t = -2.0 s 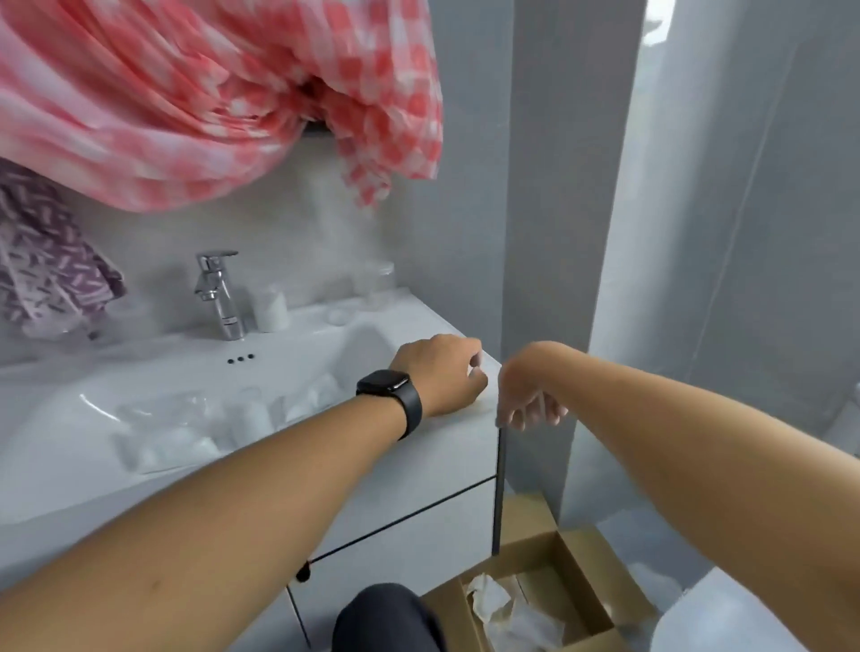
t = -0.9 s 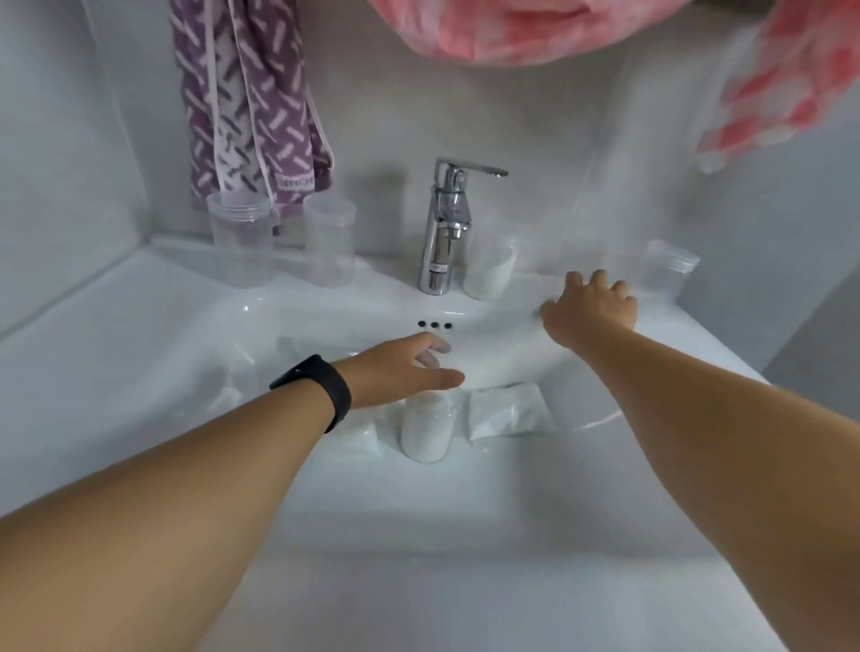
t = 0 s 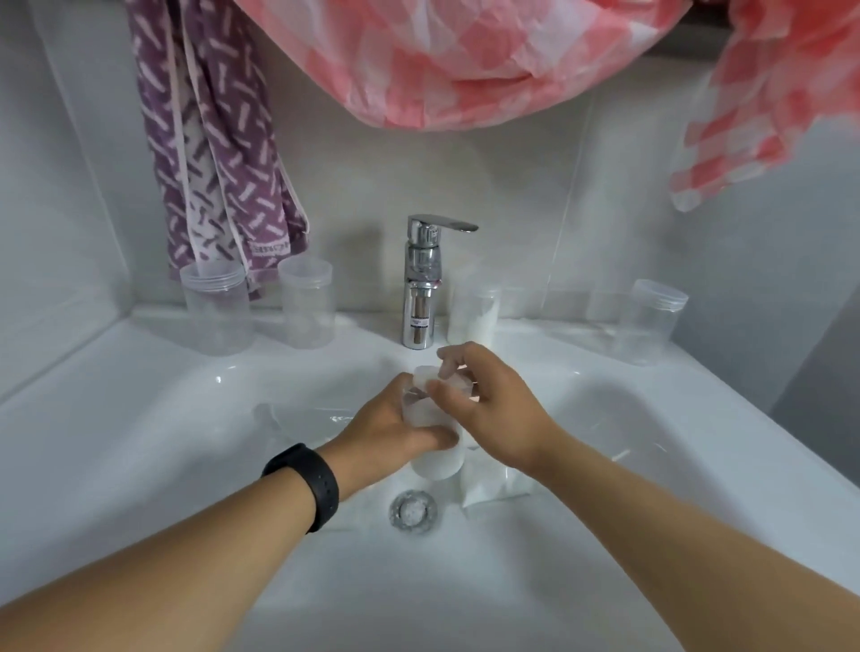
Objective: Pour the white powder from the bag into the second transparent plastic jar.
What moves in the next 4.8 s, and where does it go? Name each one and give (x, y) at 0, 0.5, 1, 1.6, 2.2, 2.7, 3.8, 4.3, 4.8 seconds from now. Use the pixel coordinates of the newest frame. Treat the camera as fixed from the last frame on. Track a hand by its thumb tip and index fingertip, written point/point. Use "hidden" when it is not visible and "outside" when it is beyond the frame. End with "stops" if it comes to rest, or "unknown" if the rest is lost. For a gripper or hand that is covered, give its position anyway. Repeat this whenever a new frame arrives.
clear plastic jar full of white powder: (435, 433) (441, 416) (464, 384) (475, 395) (477, 383) (472, 373) (472, 371) (477, 379) (478, 367)
translucent round jar lid: (442, 380) (453, 374) (503, 335) (514, 338) (516, 321) (514, 329) hidden hidden hidden
left hand: (456, 432)/(446, 391) (476, 433)/(445, 377) (448, 354)/(487, 411) (441, 365)/(513, 440) (454, 362)/(476, 463) (459, 356)/(480, 409) (491, 410)/(452, 345) (446, 348)/(478, 388) (496, 398)/(455, 356)
right hand: (431, 382)/(445, 379) (430, 379)/(443, 362) (483, 313)/(486, 322) (491, 320)/(483, 322) (503, 308)/(490, 316) (508, 311)/(496, 321) (509, 312)/(500, 328) (506, 314)/(496, 328) (516, 311)/(496, 320)

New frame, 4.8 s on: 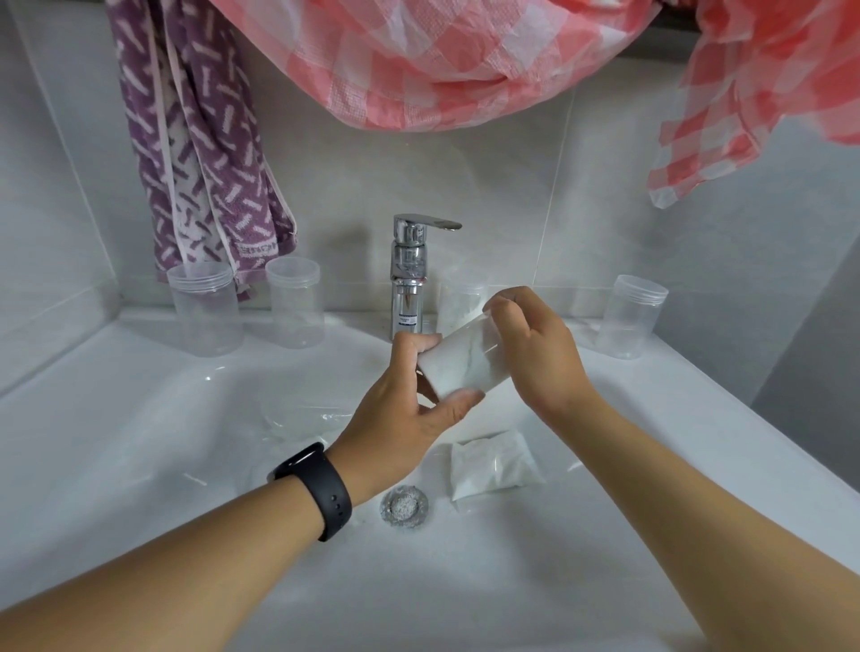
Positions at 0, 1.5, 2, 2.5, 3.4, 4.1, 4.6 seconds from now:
clear plastic jar full of white powder: (465, 360) (515, 322) stops
transparent plastic jar: (630, 319) (636, 310) (613, 308) (424, 377) (461, 405) (481, 409) (415, 430)
translucent round jar lid: (641, 288) (642, 289) (617, 286) (438, 349) (495, 355) (498, 341) (575, 338)
left hand: (482, 390)/(443, 350) (441, 432)/(445, 415) (442, 432)/(448, 416) (454, 413)/(418, 348) (449, 359)/(492, 413) (482, 392)/(495, 425) (435, 457)/(418, 394)
right hand: (501, 306)/(482, 314) (617, 321)/(644, 314) (580, 313)/(623, 316) (414, 397)/(423, 374) (482, 314)/(465, 350) (496, 311)/(474, 337) (543, 331)/(580, 330)

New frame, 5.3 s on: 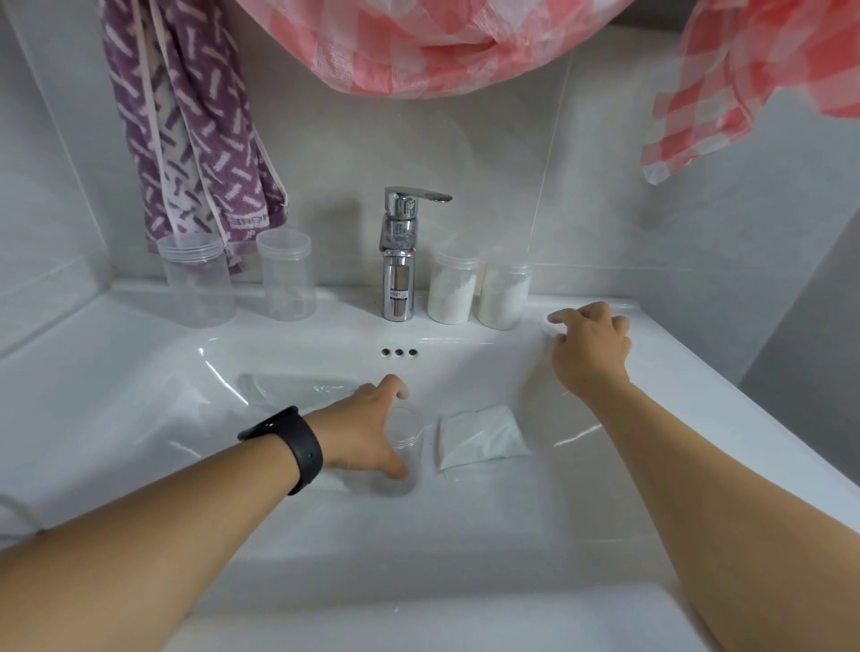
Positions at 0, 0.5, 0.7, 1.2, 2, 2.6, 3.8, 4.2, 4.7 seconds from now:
transparent plastic jar: (399, 450) (392, 466) stops
clear zip bag of white powder: (480, 437) (480, 437) (465, 440) (465, 455) (479, 449) (462, 456) (467, 449) (470, 467) (499, 412)
left hand: (412, 472)/(408, 397) (428, 409)/(441, 381) (422, 397)/(436, 382) (423, 400)/(438, 380) (429, 402)/(443, 384) (428, 400)/(443, 381) (429, 398)/(444, 380) (431, 399)/(446, 381) (470, 374)/(463, 387)
right hand: (567, 336)/(554, 316) (494, 365)/(497, 370) (467, 448)/(457, 413) (469, 492)/(461, 418) (501, 405)/(469, 393) (475, 537)/(468, 482) (466, 541)/(473, 515) (458, 505)/(465, 508) (485, 346)/(490, 364)

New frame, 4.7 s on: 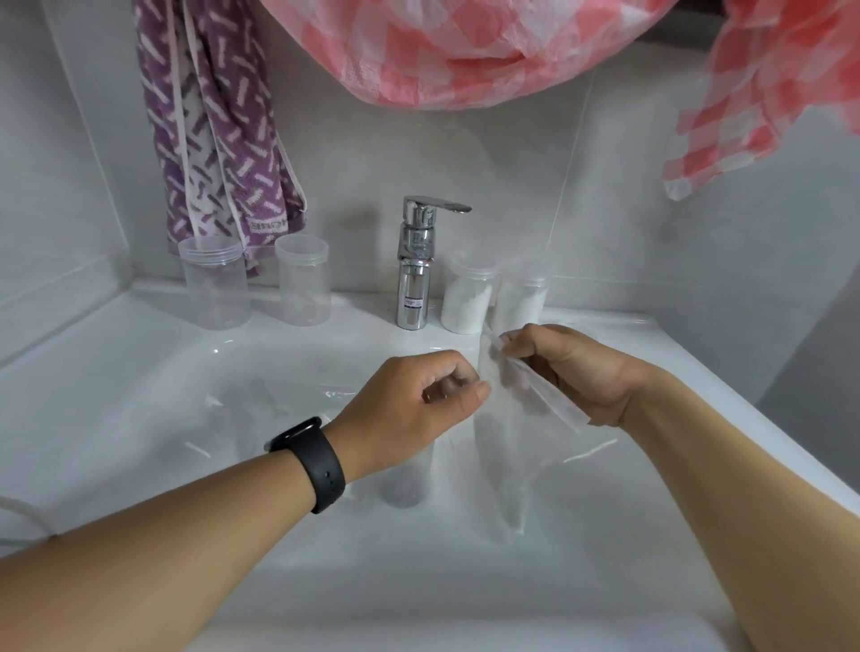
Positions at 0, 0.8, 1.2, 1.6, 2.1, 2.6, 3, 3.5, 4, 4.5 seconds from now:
clear zip bag of white powder: (517, 428) (482, 454) (489, 465) (461, 456) (474, 454) (476, 447) (501, 421) (579, 438) (472, 304) (438, 271)
left hand: (486, 386)/(478, 399) (483, 343)/(468, 416) (474, 342)/(464, 425) (474, 328)/(476, 403) (479, 355)/(465, 397) (464, 360)/(456, 393) (460, 370)/(437, 397) (512, 513)/(548, 443) (499, 395)/(478, 350) (464, 331)/(447, 287)
right hand: (502, 359)/(507, 377) (484, 363)/(462, 395) (478, 360)/(476, 403) (474, 379)/(452, 395) (463, 355)/(456, 389) (465, 344)/(483, 371) (521, 337)/(538, 344) (551, 319)/(569, 322) (577, 243)/(528, 263) (480, 304)/(429, 311)

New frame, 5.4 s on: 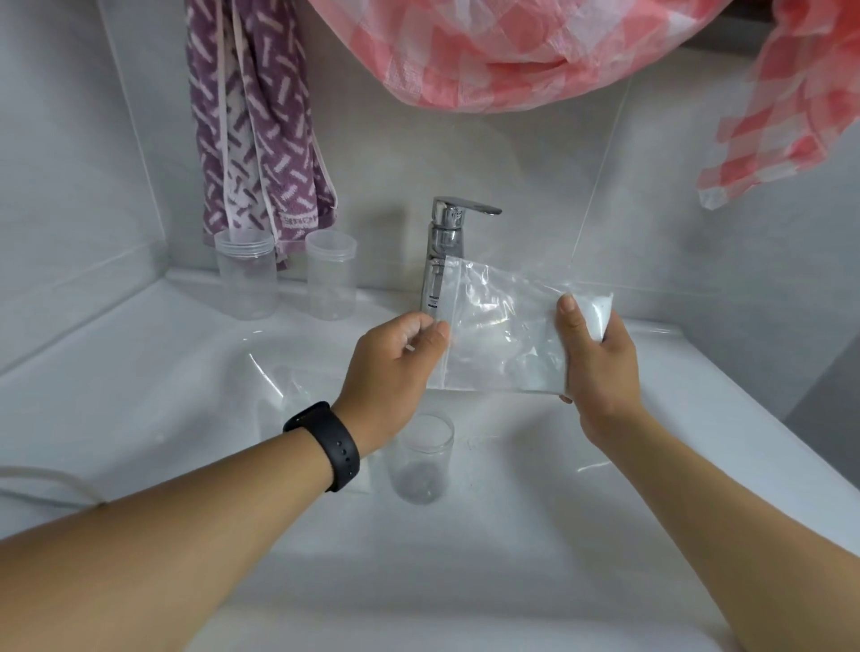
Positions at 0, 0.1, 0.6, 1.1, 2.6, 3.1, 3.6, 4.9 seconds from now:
clear zip bag of white powder: (511, 333) (511, 339) (495, 359) (492, 358) (495, 359) (494, 360) stops
left hand: (442, 324)/(443, 353) (442, 337)/(445, 358) (433, 344)/(440, 371) (425, 346)/(434, 375) (426, 348)/(432, 381) (425, 348)/(434, 379) (425, 347)/(433, 377) (423, 347)/(427, 377)
right hand: (566, 295)/(558, 310) (560, 301)/(556, 310) (533, 313)/(538, 323) (533, 311)/(542, 323) (535, 299)/(544, 322) (531, 300)/(548, 327) (532, 295)/(551, 323) (529, 291)/(542, 319)

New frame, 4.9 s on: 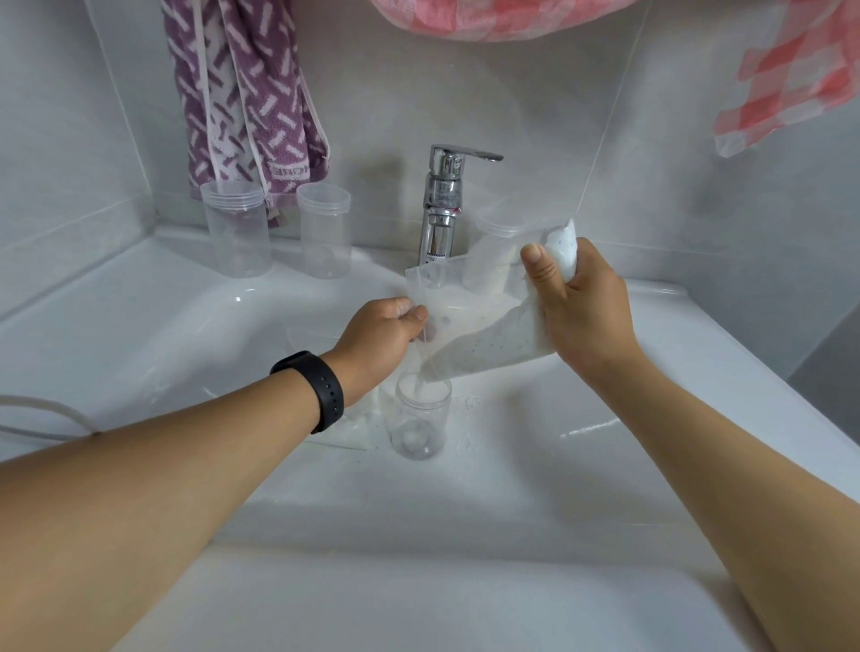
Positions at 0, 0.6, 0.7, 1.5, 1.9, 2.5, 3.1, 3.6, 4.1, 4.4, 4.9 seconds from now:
right hand: (530, 242)/(543, 273) (531, 241)/(543, 272) (530, 241)/(541, 271) (528, 240)/(545, 270) (532, 241)/(551, 272) (533, 241)/(551, 279) (535, 236)/(550, 276) (541, 231)/(563, 277) stops

